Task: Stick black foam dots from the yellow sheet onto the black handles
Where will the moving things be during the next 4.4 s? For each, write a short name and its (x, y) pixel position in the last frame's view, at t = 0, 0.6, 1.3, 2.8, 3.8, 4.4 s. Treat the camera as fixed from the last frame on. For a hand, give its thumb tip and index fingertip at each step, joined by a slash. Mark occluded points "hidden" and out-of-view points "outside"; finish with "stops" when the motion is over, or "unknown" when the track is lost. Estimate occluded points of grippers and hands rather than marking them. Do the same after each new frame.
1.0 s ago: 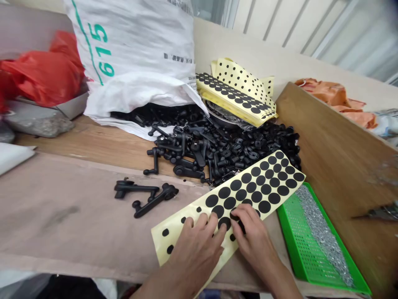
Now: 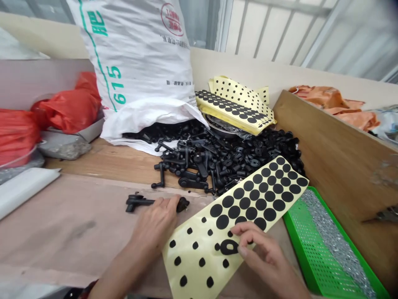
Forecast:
yellow sheet of black foam dots: (235, 218) (235, 218) (235, 218) (235, 218) (244, 215) (234, 229)
black crank handle: (174, 205) (219, 236) (218, 238) (217, 237) hidden hidden
black foam dot: (229, 247) (230, 237) (229, 237) (223, 236) hidden hidden
black foam dot: (222, 222) (222, 222) (222, 222) (222, 222) (222, 222) (219, 233)
left hand: (170, 213)/(179, 203) (219, 243)/(226, 225) (219, 249)/(229, 229) (223, 233)/(220, 230) outside (216, 253)/(220, 242)
right hand: (241, 245)/(243, 256) (240, 239)/(242, 246) (240, 240)/(242, 247) (241, 234)/(232, 238) (230, 227)/(226, 221) (228, 235)/(221, 234)

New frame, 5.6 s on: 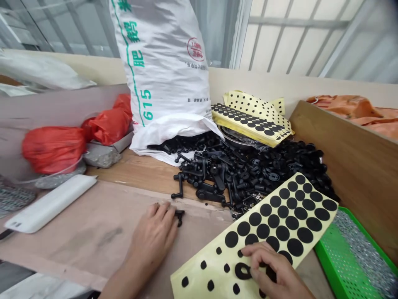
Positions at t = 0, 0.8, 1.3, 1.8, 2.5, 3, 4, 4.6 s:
yellow sheet of black foam dots: (255, 245) (255, 245) (255, 245) (255, 245) (255, 245) (255, 245) (264, 246) (256, 247)
black crank handle: (174, 215) (196, 218) (237, 255) (237, 259) (236, 261) (235, 260) hidden hidden
black foam dot: (243, 271) (258, 259) (253, 258) (249, 259) (247, 261) (244, 261) hidden hidden
left hand: (176, 219)/(179, 212) (205, 221)/(205, 207) (241, 267)/(246, 244) (243, 280)/(254, 251) (247, 269)/(251, 254) (245, 258)/(245, 258) (162, 284)/(173, 279) (228, 256)/(230, 246)
right hand: (252, 267)/(256, 279) (267, 259)/(271, 267) (264, 259)/(269, 266) (260, 261)/(266, 268) (256, 263)/(262, 271) (257, 260)/(254, 268) (237, 244)/(235, 237) (241, 240)/(234, 239)

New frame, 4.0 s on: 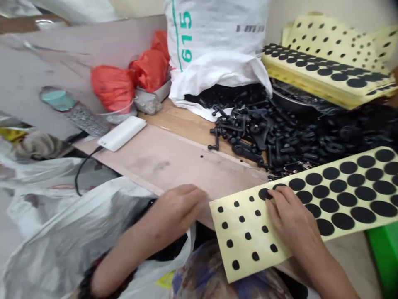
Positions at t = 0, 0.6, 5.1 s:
yellow sheet of black foam dots: (302, 208) (310, 201) (310, 201)
left hand: (203, 203)/(210, 204) (257, 205)/(260, 198) (256, 131)/(264, 132)

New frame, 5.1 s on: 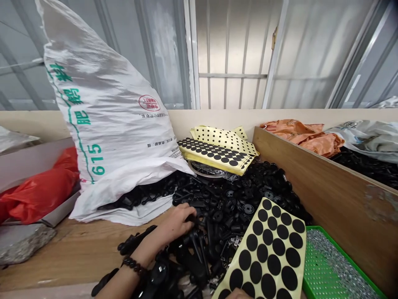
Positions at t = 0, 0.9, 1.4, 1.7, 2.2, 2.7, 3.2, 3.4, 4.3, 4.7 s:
black crank handle: (190, 218) (159, 203) outside outside outside outside outside outside outside hidden
bunch of black crank handles: (174, 262) (157, 285) stops
left hand: (187, 225)/(196, 221) (166, 201)/(167, 198) outside outside outside outside outside outside outside unknown

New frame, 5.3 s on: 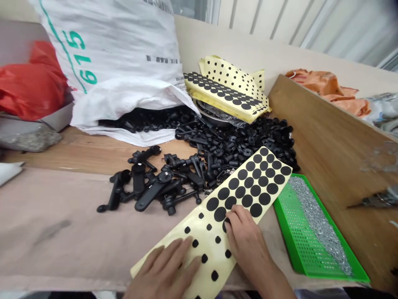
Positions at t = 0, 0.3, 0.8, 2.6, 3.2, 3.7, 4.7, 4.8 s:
yellow sheet of black foam dots: (223, 216) (218, 218) (211, 216) stops
black crank handle: (154, 190) (154, 190) (154, 190) hidden (207, 230) (211, 231) stops
black foam dot: (226, 226) (226, 226) (219, 225) (227, 228) (224, 236) (220, 233) stops
right hand: (233, 222)/(225, 220) (234, 223)/(225, 221) (230, 225)/(221, 226) (240, 227)/(243, 233) (237, 231)/(240, 238) (232, 230)/(237, 238) stops

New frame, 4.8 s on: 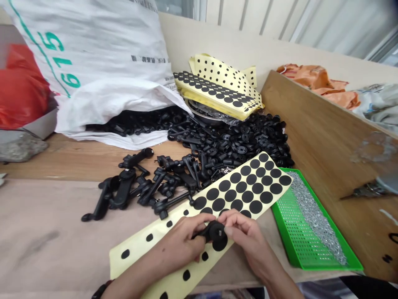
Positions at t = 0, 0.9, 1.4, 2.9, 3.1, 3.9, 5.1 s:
yellow sheet of black foam dots: (208, 216) (208, 216) (208, 216) (208, 216) (218, 218) (208, 223) (208, 223)
left hand: (199, 245)/(219, 223) (212, 232)/(219, 228) (211, 228)/(214, 221) unknown
right hand: (225, 228)/(229, 235) (225, 229)/(229, 237) (225, 229)/(223, 235) (224, 272)/(215, 276) (232, 247)/(228, 242) (232, 242)/(224, 239) (228, 248)/(229, 263)

